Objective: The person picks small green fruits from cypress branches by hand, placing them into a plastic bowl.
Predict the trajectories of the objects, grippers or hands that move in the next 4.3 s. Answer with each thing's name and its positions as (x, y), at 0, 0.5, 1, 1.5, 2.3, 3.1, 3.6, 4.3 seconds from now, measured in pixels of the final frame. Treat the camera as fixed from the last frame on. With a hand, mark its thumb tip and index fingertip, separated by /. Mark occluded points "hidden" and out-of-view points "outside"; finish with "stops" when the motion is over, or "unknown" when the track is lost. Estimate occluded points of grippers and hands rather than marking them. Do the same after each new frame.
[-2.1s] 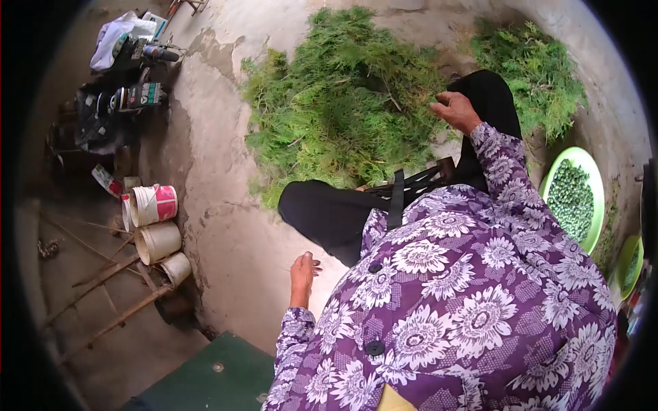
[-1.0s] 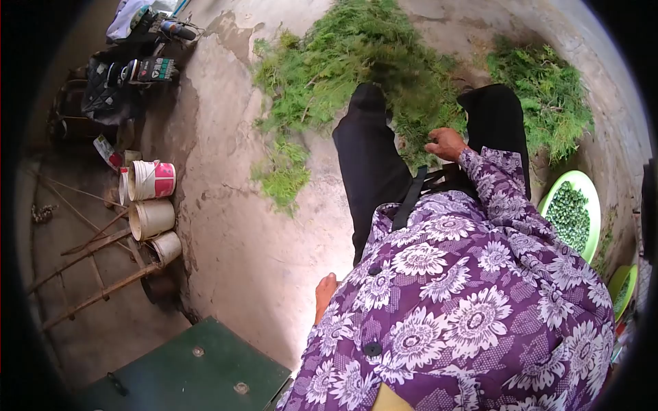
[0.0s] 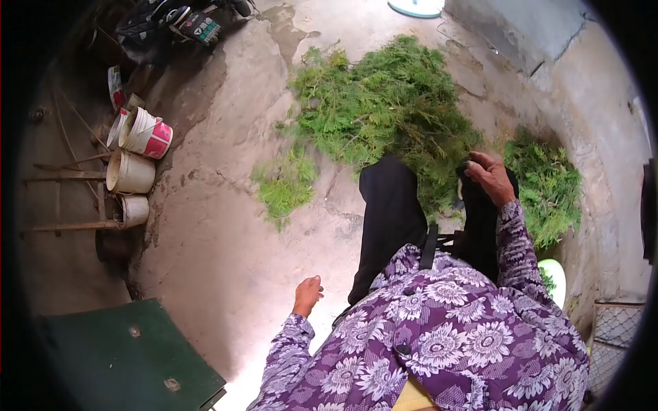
large cypress branch: hidden hidden (391, 127) (400, 132) (439, 115) (429, 128) (409, 147) (411, 149)
left hand: (317, 277)/(320, 283) (325, 243)/(325, 252) (373, 124)/(370, 121) (372, 121)/(368, 119) (412, 129)/(413, 126) (449, 160)/(451, 141) (441, 153)/(440, 142) (444, 148)/(441, 148)
right hand: (470, 164)/(469, 157) (459, 144)/(458, 134) (437, 164)/(438, 145) (436, 164)/(437, 142) (440, 154)/(443, 139) (451, 149)/(452, 150) (448, 148)/(448, 145) (451, 143)/(448, 136)

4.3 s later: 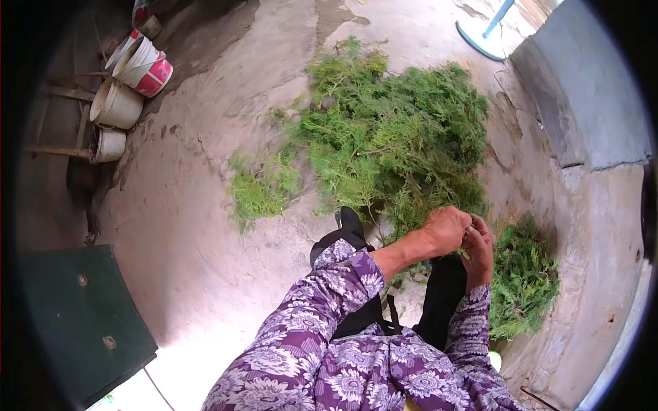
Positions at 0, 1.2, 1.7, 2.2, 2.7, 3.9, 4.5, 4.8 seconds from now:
large cypress branch: (427, 211) (416, 222) (406, 213) (408, 212) (425, 189) (423, 238) (428, 244) (428, 242)
dark green cypress branch: hidden (390, 99) (382, 105) (383, 103) (427, 119) (431, 180) stops
left hand: (462, 232)/(459, 229) (449, 258)/(446, 259) (433, 239)/(432, 238) (437, 238)/(436, 240) (447, 214)/(448, 210) (461, 217)/(461, 213) (473, 209)/(469, 209) (473, 207)/(472, 206)
right hand: (469, 226)/(468, 215) (418, 114)/(418, 115) (406, 111)/(413, 106) (406, 108)/(412, 109) (458, 147)/(460, 145) (472, 218)/(473, 211) (480, 212)/(485, 207) (479, 209)/(484, 205)

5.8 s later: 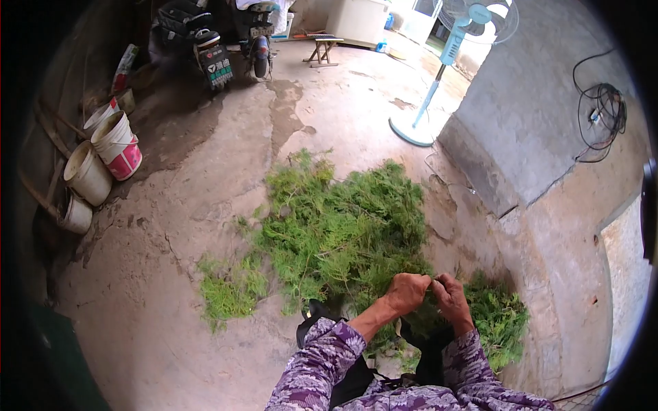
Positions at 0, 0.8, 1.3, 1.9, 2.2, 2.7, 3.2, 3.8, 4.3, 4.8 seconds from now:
large cypress branch: (396, 316) (397, 284) (381, 277) (403, 260) (381, 280) (365, 296) (410, 308) (418, 311) (423, 302) (380, 282)
dark green cypress branch: (391, 269) (436, 271) (411, 251) (414, 212) (394, 216) (396, 219) (449, 283) (444, 304) (451, 293) (477, 252)
handful of small green fruits: (436, 282) (471, 409) outside hidden hidden hidden hidden hidden hidden hidden
left hand: (424, 284)/(422, 285) (404, 262)/(398, 255) (375, 253)/(366, 245) (369, 235)/(364, 234) (358, 228)/(365, 226) (415, 257)/(426, 256) (406, 251)/(408, 251) (402, 238)/(405, 243) (404, 236)/(408, 241) (432, 280)/(427, 280)
right hand: (435, 283)/(435, 285) (480, 402)/(476, 403) outside (473, 331)/(478, 320) (438, 309)/(448, 285) (405, 277)/(421, 240) (445, 283)/(440, 273) (402, 319)/(405, 304) (442, 313)/(444, 296) (466, 270)/(471, 251)

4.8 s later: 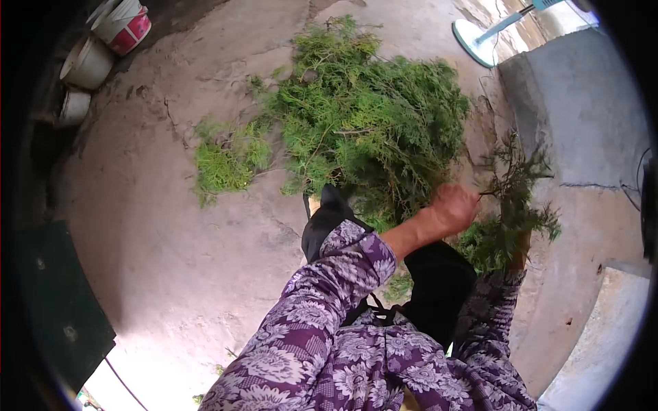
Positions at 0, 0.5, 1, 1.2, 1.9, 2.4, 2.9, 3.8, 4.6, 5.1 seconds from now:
large cypress branch: (406, 185) (385, 182) hidden hidden hidden hidden hidden hidden hidden hidden
dark green cypress branch: (514, 200) (385, 142) hidden hidden hidden hidden hidden hidden hidden hidden
light green cypress clump: (231, 157) (231, 157) (231, 157) (231, 157) (289, 128) (282, 126) stops
small cypress sprig with fruits: hidden hidden hidden hidden (232, 154) (232, 154) (237, 165) (225, 183) (239, 184) (334, 149)
left hand: (469, 208)/(463, 206) (446, 260)/(443, 255) (367, 161)/(371, 151) (353, 174)/(353, 166) (417, 205)/(412, 204) (417, 225)/(408, 216) (418, 226)/(411, 218) (384, 221)/(378, 216) (374, 230)/(369, 228) (383, 212)/(388, 188)
right hand: (497, 212)/(508, 196) (404, 151)/(407, 128) (256, 116)/(247, 84) (249, 134)/(241, 109) (396, 119)/(397, 112) (257, 185)/(247, 179) (246, 185)/(244, 183) (239, 200)/(231, 195) (248, 202)/(250, 201) (345, 155)/(348, 156)

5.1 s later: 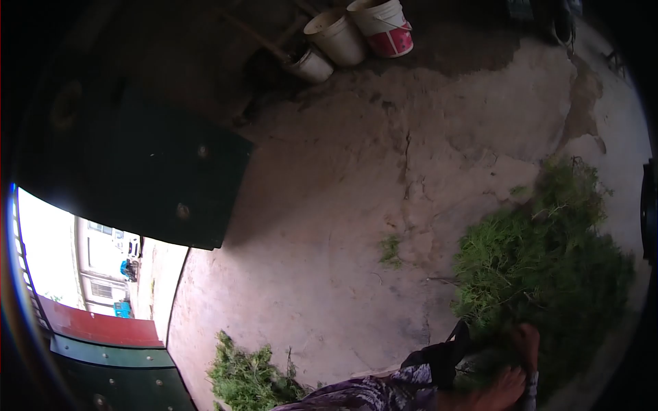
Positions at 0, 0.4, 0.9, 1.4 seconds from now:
small cypress sprig with fruits: (511, 335) outside outside outside
left hand: (492, 392)/(512, 379) outside/(547, 394) outside outside/(537, 408)
right hand: (514, 330)/(515, 331) (521, 377)/(521, 375) outside outside/(554, 402)

